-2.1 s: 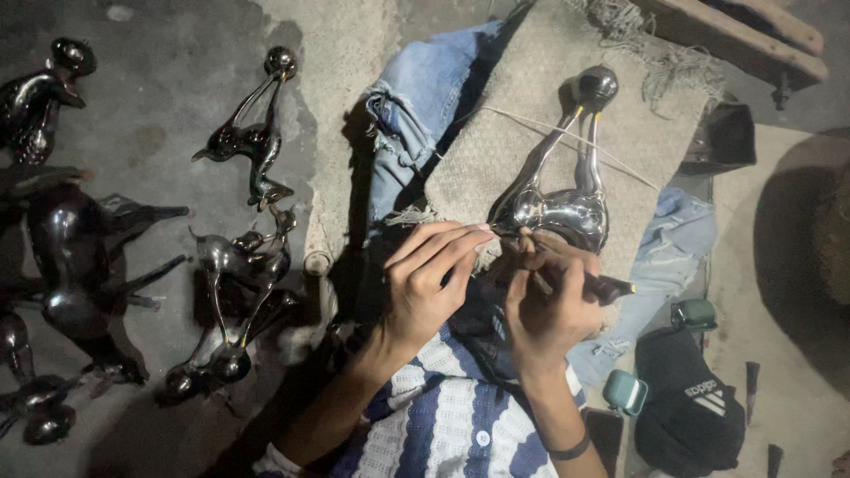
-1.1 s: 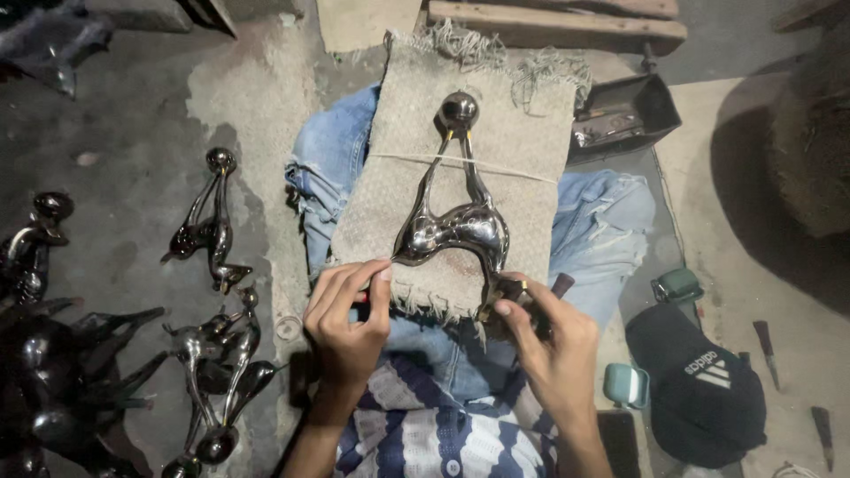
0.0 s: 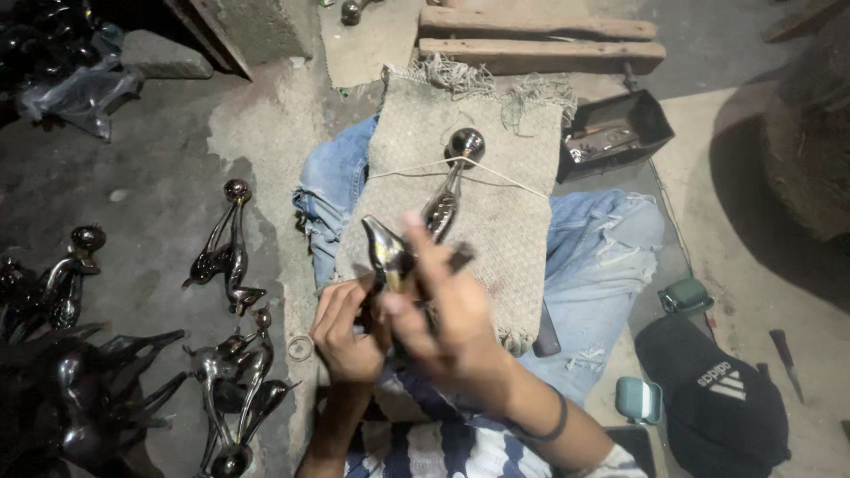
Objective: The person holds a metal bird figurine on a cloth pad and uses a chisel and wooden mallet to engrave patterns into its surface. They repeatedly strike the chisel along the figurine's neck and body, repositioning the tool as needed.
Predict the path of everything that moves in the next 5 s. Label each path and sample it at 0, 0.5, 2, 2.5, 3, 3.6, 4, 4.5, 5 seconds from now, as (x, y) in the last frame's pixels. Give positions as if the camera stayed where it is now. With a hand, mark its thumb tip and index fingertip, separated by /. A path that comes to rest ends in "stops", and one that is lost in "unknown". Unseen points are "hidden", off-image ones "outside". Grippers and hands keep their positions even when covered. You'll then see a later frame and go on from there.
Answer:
shiny dark metal animal figurine on a ball: (422, 239) (457, 248) (459, 258) stops
dark steel chisel: (456, 262) (536, 311) (526, 313) (526, 313) (563, 274) (519, 101) (484, 60) (538, 95) (553, 104)
wooden stick mallet: hidden hidden hidden hidden hidden (564, 73) (613, 146) (652, 203) (616, 125)
left hand: (387, 291)/(376, 279) (367, 289)/(364, 278) unknown
right hand: (396, 289)/(409, 225) (484, 342)/(492, 290) (472, 337)/(479, 309) (471, 338)/(479, 309) (576, 282)/(576, 241) (502, 150)/(582, 66) (534, 264)/(537, 243) (592, 215)/(657, 195) (586, 153)/(621, 116)

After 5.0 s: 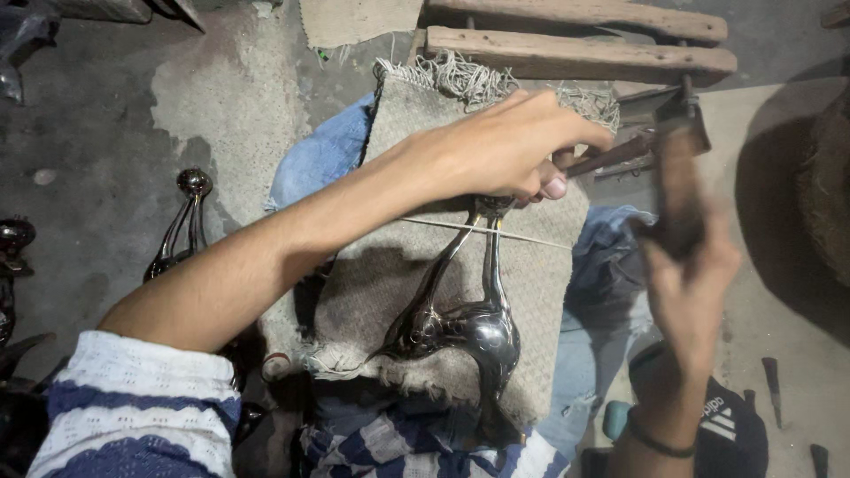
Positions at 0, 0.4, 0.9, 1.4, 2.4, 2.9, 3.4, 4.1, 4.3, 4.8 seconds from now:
dark steel chisel: (604, 159) (592, 162) (587, 173) (587, 166) (576, 150) (550, 142) (512, 156) (491, 133) (537, 139) (578, 175)
wooden stick mallet: (679, 193) (715, 186) (715, 233) (655, 219) (691, 168) (750, 97) (742, 61) (719, 190) (687, 240) (679, 227)
left hand: (544, 179)/(609, 136) (524, 169)/(590, 138) (524, 173)/(594, 149) (540, 186)/(592, 158) (529, 176)/(579, 136) (488, 152)/(548, 125) (480, 163)/(510, 138) (485, 153)/(506, 118) (512, 168)/(541, 128) (529, 167)/(598, 147)
right hand: (634, 221)/(687, 182) (661, 214)/(723, 143) (658, 234)/(735, 186) (623, 261)/(666, 213) (636, 199)/(682, 145) (678, 141)/(708, 73) (655, 124)/(633, 81) (655, 220)/(696, 157) (612, 240)/(651, 223) (621, 235)/(656, 220)

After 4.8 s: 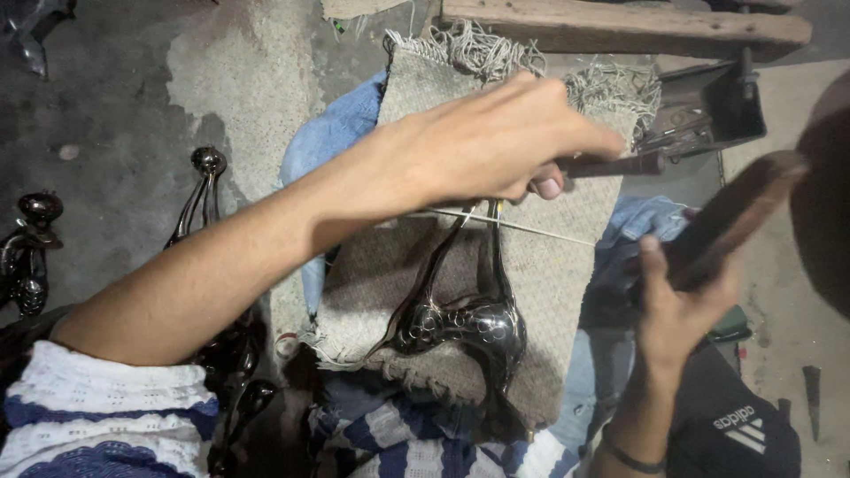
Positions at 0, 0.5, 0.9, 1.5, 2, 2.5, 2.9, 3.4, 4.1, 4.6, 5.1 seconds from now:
dark steel chisel: (604, 167) (606, 185) (605, 195) (592, 131) (540, 114) (555, 129) (570, 142) (574, 165) (564, 184) (556, 100) (573, 126)
wooden stick mallet: (721, 228) (694, 249) (676, 260) (693, 281) (721, 227) (747, 146) (766, 165) (751, 220) (657, 224) (693, 230) (747, 176)
left hand: (549, 157)/(630, 135) (552, 173)/(626, 163) (542, 184)/(613, 174) (543, 145)/(610, 126) (492, 129)/(541, 98) (488, 140)/(551, 102) (520, 153)/(570, 119) (526, 154)/(585, 147) (528, 164)/(574, 169) (524, 133)/(568, 77) (519, 136)/(581, 108)
right hand: (651, 234)/(694, 219) (662, 254)/(772, 241) (638, 271)/(701, 223) (623, 281)/(693, 261) (668, 223)/(707, 202) (675, 157)/(706, 98) (687, 168)/(725, 117) (691, 216)/(810, 191) (653, 240)/(704, 201) (625, 251)/(654, 239) (681, 178)/(733, 140)

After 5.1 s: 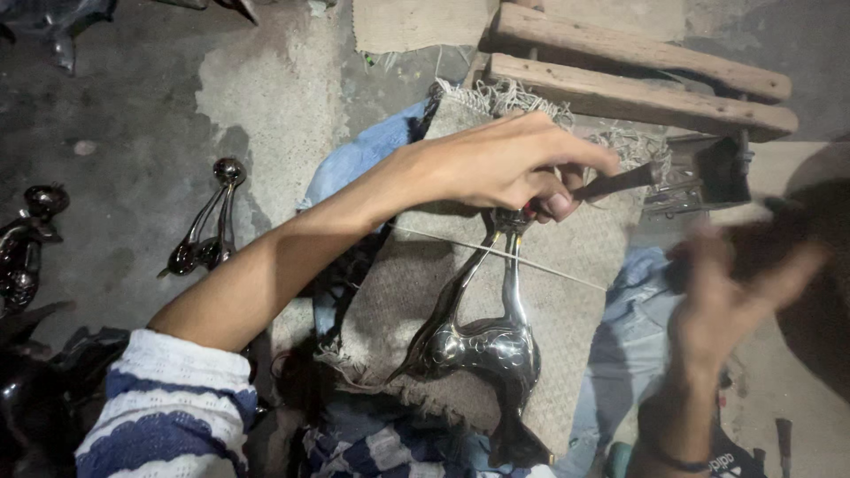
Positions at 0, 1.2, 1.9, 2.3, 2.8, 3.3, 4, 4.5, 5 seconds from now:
dark steel chisel: (608, 186) (592, 185) (541, 156) (527, 171) (516, 173) (518, 151) (543, 182) (561, 201) (567, 210)
wooden stick mallet: (757, 246) (730, 169) (785, 76) (647, 94) (627, 162) (686, 282) (664, 173) (717, 196) (738, 231)
left hand: (559, 189)/(616, 172) (546, 189)/(595, 168) (518, 182)/(539, 158) (514, 193)/(528, 170) (505, 195)/(516, 178) (513, 193)/(520, 177) (516, 179)/(556, 159) (527, 197)/(559, 187) (531, 195)/(572, 194)
right hand: (697, 240)/(747, 214) (695, 189)/(741, 151) (734, 153)/(761, 58) (675, 153)/(674, 90) (733, 188)/(699, 129) (624, 293)/(655, 283) (734, 202)/(753, 171) (746, 241)/(749, 195) (713, 273)/(730, 231)

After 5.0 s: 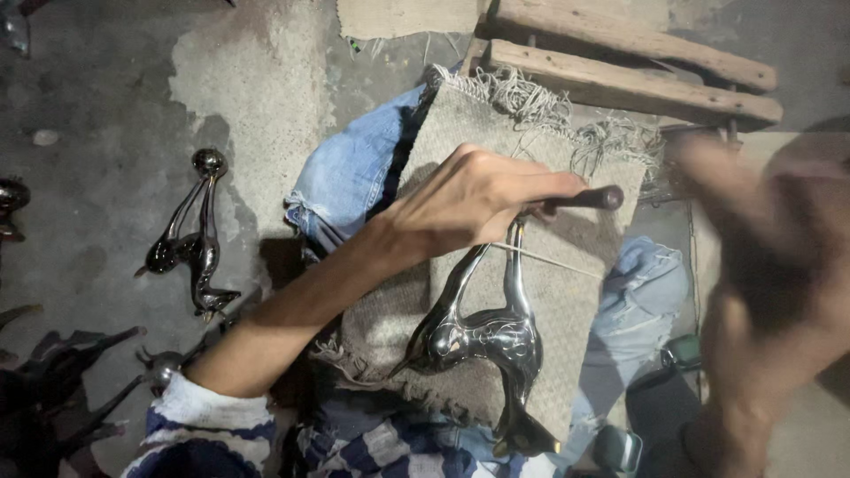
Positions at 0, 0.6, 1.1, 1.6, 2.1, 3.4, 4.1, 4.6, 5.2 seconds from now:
dark steel chisel: (575, 200) (578, 212) (559, 142) (582, 161) (560, 154) (505, 155) (517, 161) (535, 177) (531, 151)
wooden stick mallet: (746, 219) (782, 256) (691, 254) (776, 221) (734, 144) (655, 58) (722, 123) (793, 149) (713, 194)
left hand: (538, 186)/(580, 184) (531, 183)/(592, 193) (538, 172)/(560, 154) (544, 177)/(582, 146) (537, 175)/(563, 147) (504, 179)/(510, 171) (513, 172)/(528, 158) (518, 184)/(537, 170) (523, 179)/(536, 157)
right hand: (719, 261)/(739, 219) (749, 255)/(805, 208) (631, 264)/(661, 252) (719, 233)/(764, 196) (722, 182)/(752, 118) (705, 149)/(681, 64) (704, 185)/(718, 89) (746, 224)/(735, 169) (700, 225)/(737, 178)

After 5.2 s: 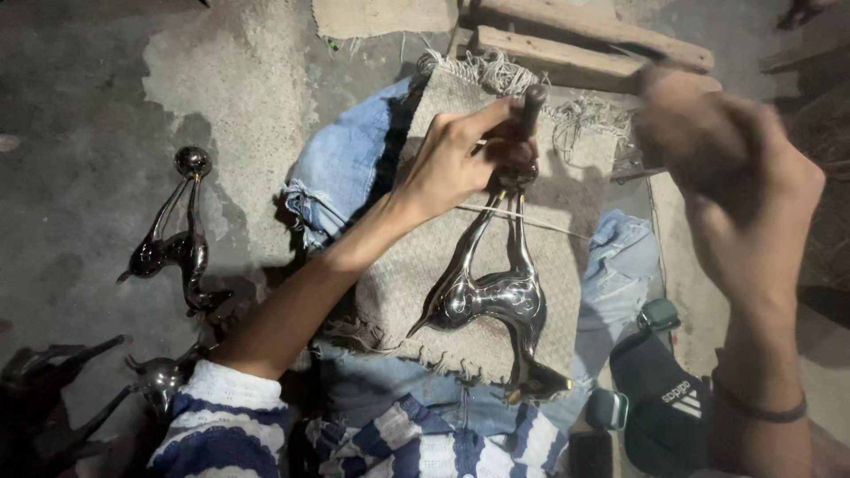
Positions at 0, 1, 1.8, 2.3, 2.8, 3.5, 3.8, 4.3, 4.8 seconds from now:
shiny dark metal animal figurine on a ball: (493, 295) (493, 295) (493, 295) (493, 295) (493, 295) (469, 300) (485, 298) stops
dark steel chisel: (529, 117) (523, 120) (503, 119) (498, 118) (438, 129) (525, 115) (601, 125) (618, 130) (620, 133)
wooden stick mallet: (691, 133) (747, 67) (669, 45) (587, 64) (619, 253) (465, 409) (742, 260) (718, 142) (769, 98)
left hand: (522, 144)/(534, 122) (512, 139)/(527, 118) (506, 140)/(512, 133) (501, 144)/(508, 135) (472, 157)/(465, 149) (547, 152)/(538, 129) (606, 165)/(606, 130) (600, 158)/(620, 118) (581, 158)/(615, 119)
right hand: (681, 163)/(710, 115) (713, 121)/(724, 43) (653, 60)/(666, 22) (652, 64)/(639, 28) (605, 314)/(587, 233) (522, 427)/(503, 375) (668, 271)/(708, 252) (692, 185)/(727, 155) (704, 146)/(768, 60)

